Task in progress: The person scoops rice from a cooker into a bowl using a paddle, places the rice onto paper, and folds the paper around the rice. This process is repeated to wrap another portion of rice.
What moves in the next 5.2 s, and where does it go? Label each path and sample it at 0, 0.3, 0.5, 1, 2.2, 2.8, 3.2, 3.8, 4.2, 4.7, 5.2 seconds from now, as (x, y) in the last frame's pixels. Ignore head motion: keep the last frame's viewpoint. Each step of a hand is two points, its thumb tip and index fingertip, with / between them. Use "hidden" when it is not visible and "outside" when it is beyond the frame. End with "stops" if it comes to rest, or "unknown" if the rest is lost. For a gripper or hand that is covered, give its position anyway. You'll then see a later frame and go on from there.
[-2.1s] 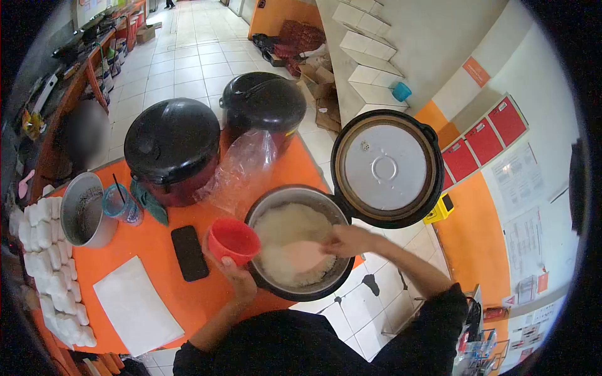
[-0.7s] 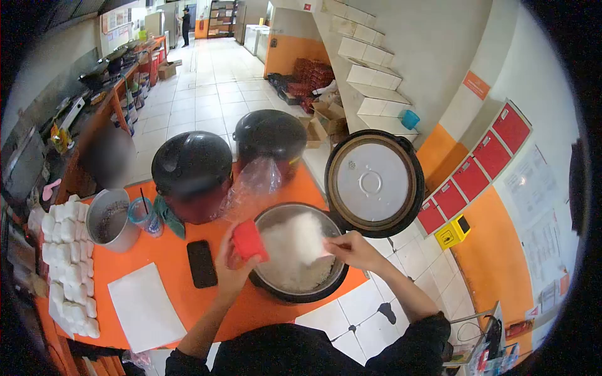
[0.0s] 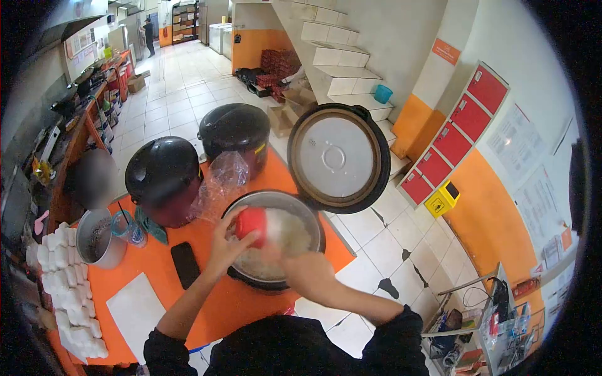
red plastic bowl: (251, 227) (241, 217) (244, 222) (237, 227) (215, 216) (220, 229) (214, 228) (206, 220) (231, 225) (255, 227) (245, 224)
pink rice paddle: (273, 249) (290, 226) (285, 201) (260, 232) (246, 241) (268, 251) (249, 251) (255, 252) (283, 210) (275, 233) (297, 209)
left hand: (258, 235)/(246, 207) (221, 212)/(237, 203) (224, 218)/(241, 208) (238, 227)/(237, 207) (210, 223)/(196, 209) (205, 241)/(200, 217) (203, 243)/(196, 219) (196, 237)/(186, 214) (228, 242)/(210, 209) (267, 246)/(247, 209) (237, 241)/(230, 204)
right hand: (290, 268)/(287, 258) (312, 248)/(319, 239) (306, 223)/(299, 214) (278, 251)/(265, 238) (255, 245)/(261, 241) (284, 245)/(288, 240) (265, 250)/(266, 247) (263, 247)/(275, 246) (301, 208)/(305, 209) (285, 268)/(285, 247) (309, 228)/(301, 214)

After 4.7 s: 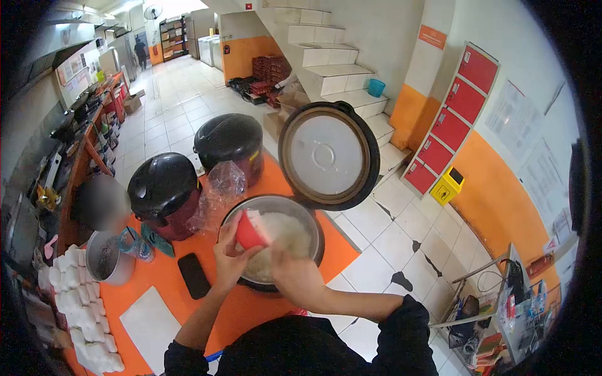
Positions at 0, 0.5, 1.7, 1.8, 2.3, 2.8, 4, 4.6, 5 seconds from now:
red plastic bowl: (250, 231) (241, 229) (236, 234) (238, 234) (227, 233) (240, 243) (140, 339) (142, 340) (180, 311)
pink rice paddle: (267, 235) (283, 209) (260, 234) (267, 217) (246, 235) (260, 210) (300, 243) stops
left hand: (263, 249)/(241, 214) (233, 245)/(225, 211) (232, 248)/(226, 216) (235, 252)/(223, 216) (243, 253)/(220, 223) (242, 267)/(228, 230) (162, 357)/(135, 342) (160, 359)/(135, 340) (154, 363)/(143, 349)
right hand: (283, 268)/(281, 248) (301, 227)/(293, 214) (284, 254)/(282, 242) (286, 247)/(285, 232) (268, 259)/(265, 251) (289, 237)/(284, 230) (143, 346)/(131, 333) (148, 350)/(134, 337) (176, 319)/(180, 304)

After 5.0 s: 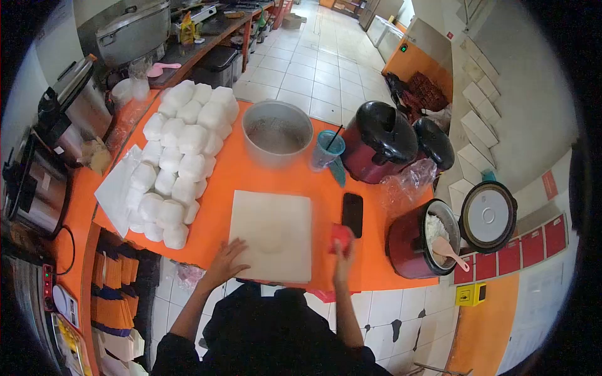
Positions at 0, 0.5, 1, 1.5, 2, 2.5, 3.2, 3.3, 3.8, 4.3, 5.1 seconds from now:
red plastic bowl: (340, 239) (357, 268) stops
white wrapping paper sheet: (271, 236) (271, 237) (263, 263) (267, 240) (265, 238) (265, 240) (252, 244) (251, 243) (251, 248) (261, 243) (258, 236)
left hand: (248, 268)/(246, 246) (238, 263)/(240, 262) (233, 261)/(233, 252) (228, 236)/(228, 230) (258, 275)/(261, 259) (251, 265)/(260, 251) (232, 221)/(240, 217) (227, 217)/(236, 213) (248, 262)/(262, 254) (274, 255)/(272, 236) (256, 236)/(259, 231)
right hand: (334, 244)/(345, 233) (308, 277)/(318, 259) (299, 268)/(295, 267) (297, 254)/(296, 256) (285, 227)/(287, 212) (280, 220)/(281, 215) (268, 274)/(263, 256) (268, 274)/(264, 256) (276, 274)/(272, 262) (282, 253)/(284, 247) (261, 239)/(267, 228)

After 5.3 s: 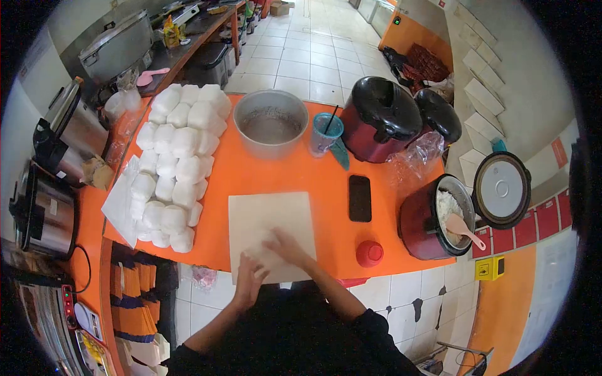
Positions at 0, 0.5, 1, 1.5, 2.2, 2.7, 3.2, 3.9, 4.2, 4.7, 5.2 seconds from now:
red plastic bowl: (370, 254) (370, 254) (370, 254) (370, 254) (370, 254) (370, 254) (371, 256) (388, 199) (407, 197) (411, 193) (425, 190)
pink rice paddle: (462, 228) (462, 228) (462, 228) (462, 228) (462, 228) (462, 228) (458, 225) (439, 217) (431, 220) (431, 224) (447, 221)
white wrapping paper sheet: (265, 252) (271, 253) (258, 244) (267, 238) (142, 188) (167, 171) hidden hidden hidden hidden hidden
left hand: (255, 260)/(249, 249) (277, 258)/(279, 247) (273, 251)/(246, 232) (271, 248)/(269, 229) (164, 190)/(147, 187) (180, 178)/(167, 163) (377, 270)/(388, 244) (393, 211)/(385, 203) (417, 201)/(405, 189) (425, 196)/(409, 186) (444, 197)/(425, 178)
right hand: (266, 243)/(267, 234) (283, 262)/(283, 254) (274, 261)/(272, 255) (275, 249)/(272, 243) (253, 285)/(239, 258) (419, 375)/outside (471, 232)/(475, 226) (455, 211)/(455, 212) (444, 214)/(440, 217) (451, 224)/(448, 223) (466, 219)/(461, 215)

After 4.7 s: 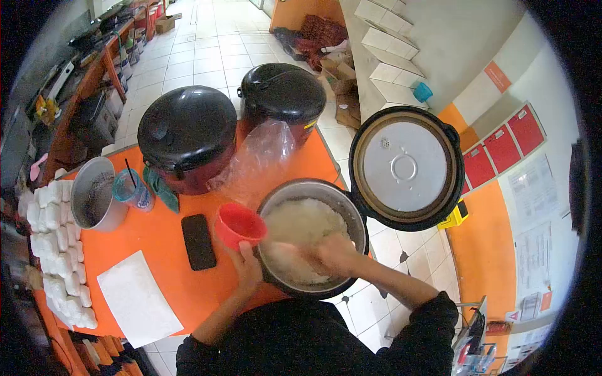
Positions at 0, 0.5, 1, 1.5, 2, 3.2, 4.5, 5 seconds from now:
red plastic bowl: (240, 227) (238, 230) (294, 237) hidden hidden (242, 253) (302, 228) (306, 243)
pink rice paddle: (290, 254) (312, 247) (331, 217) (321, 261) (304, 261) (290, 254) (323, 235) (334, 223)
left hand: (237, 241)/(223, 226) (248, 246)/(216, 223) (312, 267)/(277, 215) unknown
right hand: (308, 258)/(308, 253) (329, 247)/(325, 239) (363, 250)/(366, 237) (332, 249)/(336, 245) (311, 253)/(318, 253) (303, 256)/(301, 249) (342, 280)/(344, 255) (366, 260)/(356, 251)

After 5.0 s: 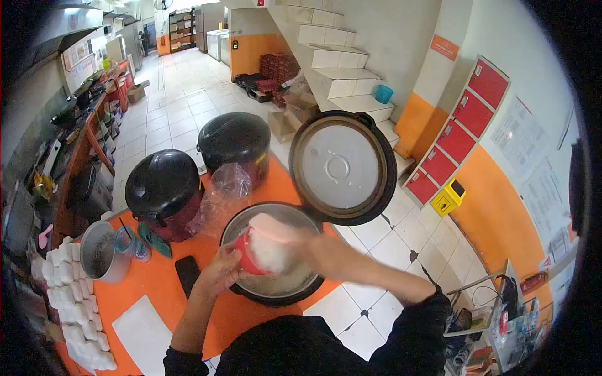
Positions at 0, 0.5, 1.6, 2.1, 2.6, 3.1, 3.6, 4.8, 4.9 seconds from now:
red plastic bowl: (256, 252) (246, 242) (237, 245) (235, 240) (230, 235) (231, 240) (229, 242) (207, 259) (197, 272)
pink rice paddle: (274, 230) (285, 228) (251, 242) (258, 233) (253, 228) (254, 226) (245, 240) (255, 239) (266, 249)
left hand: (237, 248)/(254, 236) (230, 241)/(242, 227) (226, 247)/(233, 229) (235, 258)/(223, 221) (238, 248)/(220, 220) (237, 266)/(211, 224) (246, 263)/(222, 236) (219, 285)/(190, 252) (206, 298)/(177, 263)
right hand: (302, 253)/(293, 248) (311, 246)/(297, 239) (270, 260)/(261, 256) (275, 259)/(270, 254) (273, 248)/(280, 236) (278, 246)/(271, 230) (264, 262)/(263, 264) (274, 264)/(272, 248) (282, 264)/(293, 249)

